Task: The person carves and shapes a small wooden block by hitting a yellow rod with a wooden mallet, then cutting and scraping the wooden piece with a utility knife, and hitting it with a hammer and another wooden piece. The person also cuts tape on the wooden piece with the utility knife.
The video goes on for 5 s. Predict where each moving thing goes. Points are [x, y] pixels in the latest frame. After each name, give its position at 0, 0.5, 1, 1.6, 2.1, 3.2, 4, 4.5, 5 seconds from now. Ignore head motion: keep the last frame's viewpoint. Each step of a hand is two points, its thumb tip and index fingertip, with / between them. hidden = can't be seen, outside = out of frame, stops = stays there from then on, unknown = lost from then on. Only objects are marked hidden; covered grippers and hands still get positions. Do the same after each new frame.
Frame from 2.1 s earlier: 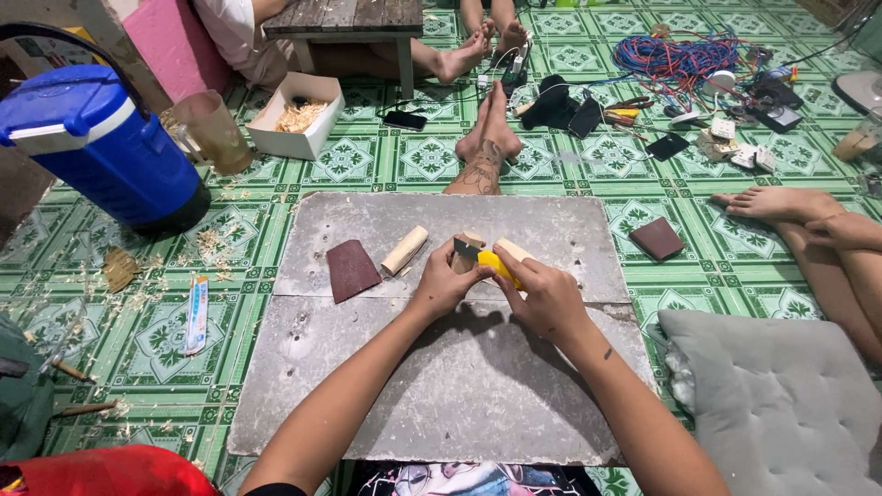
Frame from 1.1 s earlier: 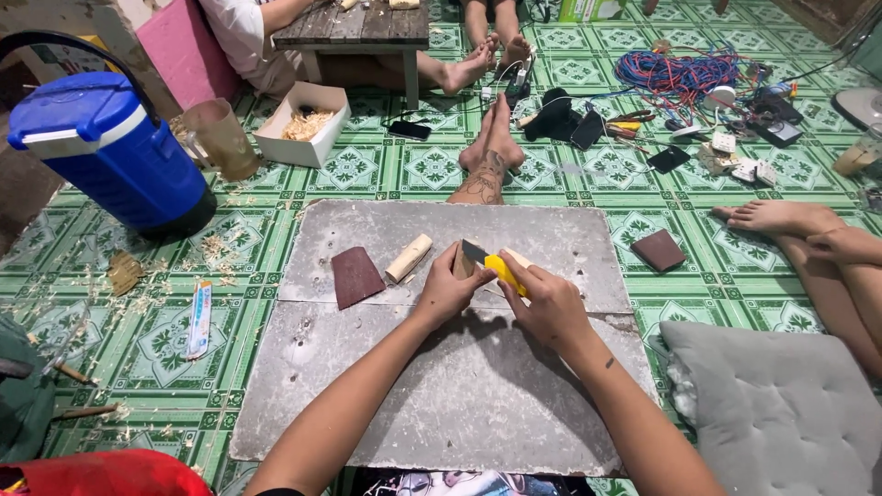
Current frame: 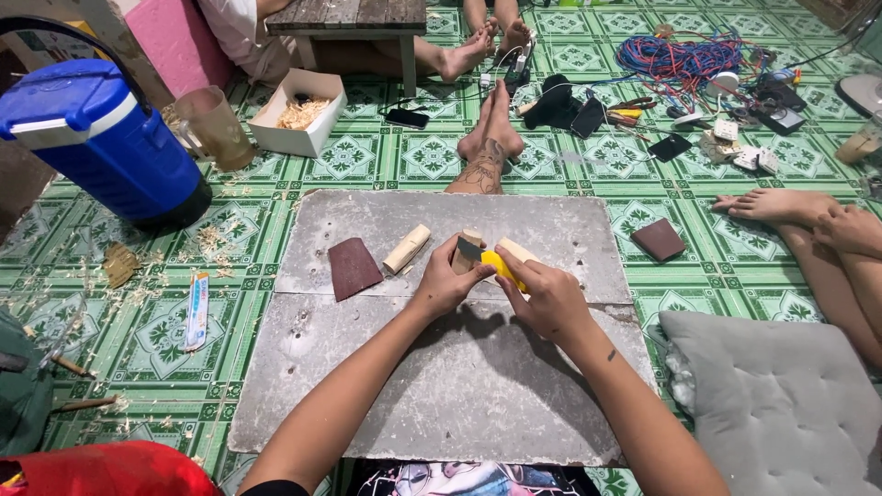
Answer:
left hand: [497, 269]/[483, 248] [500, 267]/[482, 251] [497, 260]/[474, 251] [481, 273]/[480, 252] [496, 279]/[487, 254] [500, 266]/[478, 260] [503, 272]/[485, 262] [502, 264]/[480, 260] [497, 278]/[483, 268]

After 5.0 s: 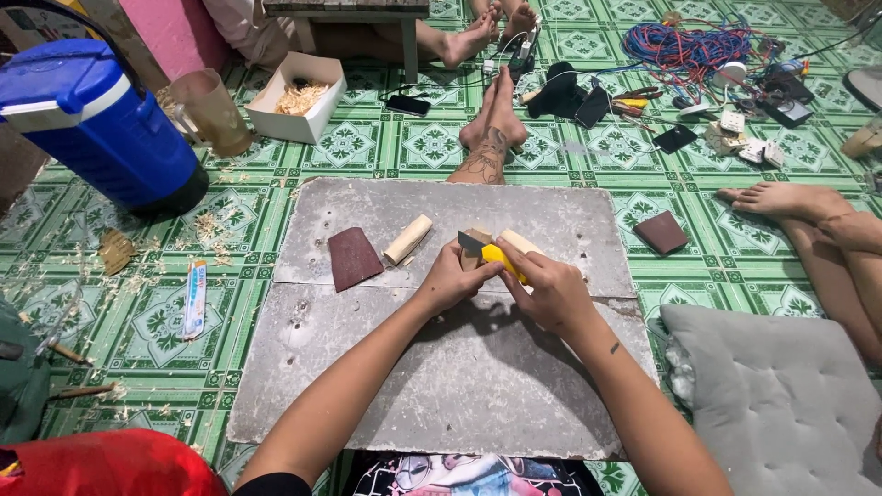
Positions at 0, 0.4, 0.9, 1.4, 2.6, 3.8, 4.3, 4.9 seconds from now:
left hand: [500, 269]/[485, 259] [510, 262]/[487, 255] [499, 262]/[481, 256] [496, 267]/[483, 263] [490, 258]/[482, 261] [488, 252]/[489, 239] [485, 255]/[480, 223] [477, 239]/[473, 209]
right hand: [504, 272]/[495, 238] [510, 271]/[500, 240] [506, 274]/[499, 239] [503, 277]/[495, 243] [511, 262]/[510, 218] [511, 259]/[508, 252] [503, 266]/[502, 257] [500, 268]/[501, 263]

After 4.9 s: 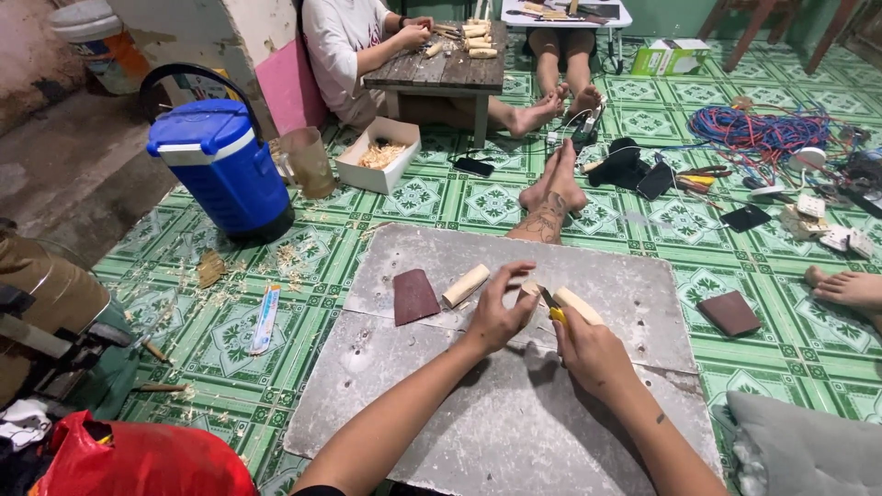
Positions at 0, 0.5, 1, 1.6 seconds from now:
left hand: [537, 294]/[535, 266] [507, 271]/[494, 306] [529, 288]/[525, 270] [561, 305]/[539, 273]

